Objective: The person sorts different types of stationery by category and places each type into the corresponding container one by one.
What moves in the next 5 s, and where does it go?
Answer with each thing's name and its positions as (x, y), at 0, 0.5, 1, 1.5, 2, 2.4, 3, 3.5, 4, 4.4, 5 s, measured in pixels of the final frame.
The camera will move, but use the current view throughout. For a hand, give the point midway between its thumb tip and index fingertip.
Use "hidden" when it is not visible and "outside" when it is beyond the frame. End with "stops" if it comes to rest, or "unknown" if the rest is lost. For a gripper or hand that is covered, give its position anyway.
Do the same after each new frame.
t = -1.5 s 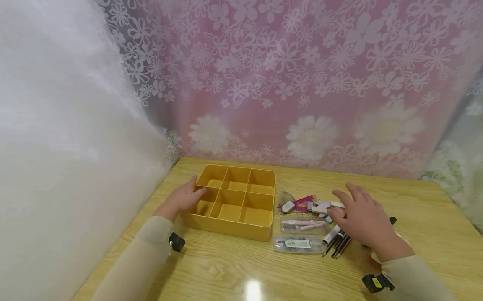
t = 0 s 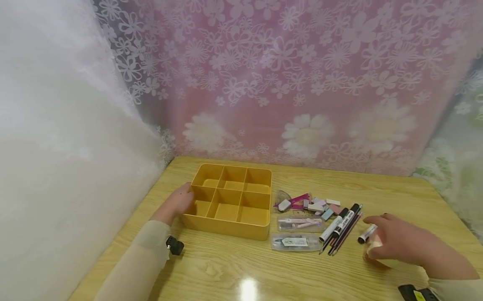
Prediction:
pink and cream pencil sharpener: (376, 248) (373, 236) (338, 214) (288, 196) (233, 184) (203, 184) (197, 196) (196, 208) (197, 209) (198, 208) (203, 206)
right hand: (370, 235) (371, 232) (336, 208) (292, 191) (235, 180) (205, 181) (199, 191) (200, 204) (202, 207) (203, 207) (236, 195)

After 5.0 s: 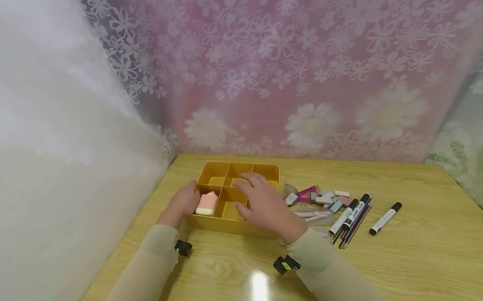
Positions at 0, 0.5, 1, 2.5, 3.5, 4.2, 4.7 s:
white marker with black cap: (343, 217) (343, 217) (343, 217) (338, 223) (303, 185) (229, 169) (206, 163)
right hand: (239, 192) (297, 171) (341, 170) (349, 211) (313, 168) (248, 151) (218, 147)

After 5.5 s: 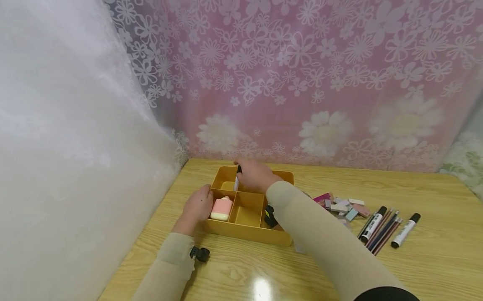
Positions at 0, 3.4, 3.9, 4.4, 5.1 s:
white marker with black cap: (374, 224) hidden hidden (370, 217) (325, 186)

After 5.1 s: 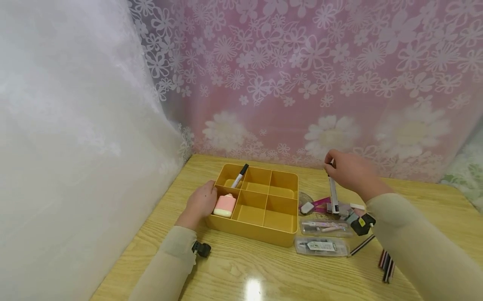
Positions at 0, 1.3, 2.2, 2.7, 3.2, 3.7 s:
white marker with black cap: (333, 188) (242, 161) (232, 176) (234, 175) stops
right hand: (329, 167) (251, 145) (239, 166) (240, 164) (252, 164) (296, 166)

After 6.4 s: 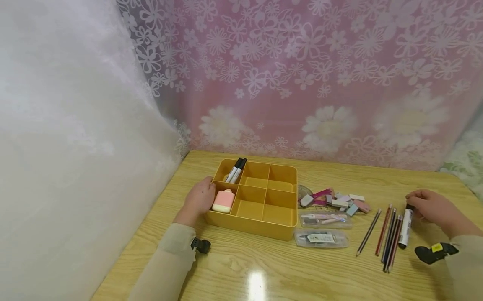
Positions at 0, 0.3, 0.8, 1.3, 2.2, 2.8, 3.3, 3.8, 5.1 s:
white marker with black cap: (406, 226) (390, 210) (342, 190) (298, 177) (234, 160) (226, 169) (228, 167) stops
right hand: (411, 196) (388, 181) (343, 166) (299, 153) (243, 144) (233, 156) (236, 153) (254, 154) (323, 187)

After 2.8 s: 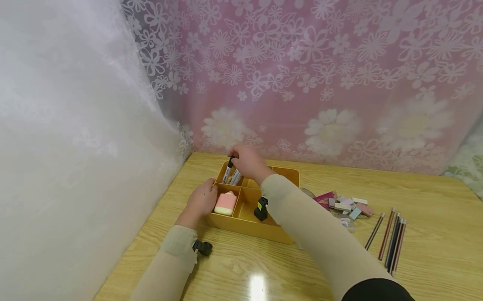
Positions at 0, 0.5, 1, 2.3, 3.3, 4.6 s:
small grey-purple eraser: (332, 202) (332, 202) (332, 202) (332, 202) (328, 201) (294, 173)
right hand: (235, 158) (238, 155) (256, 157) (325, 190) (327, 201) (294, 175)

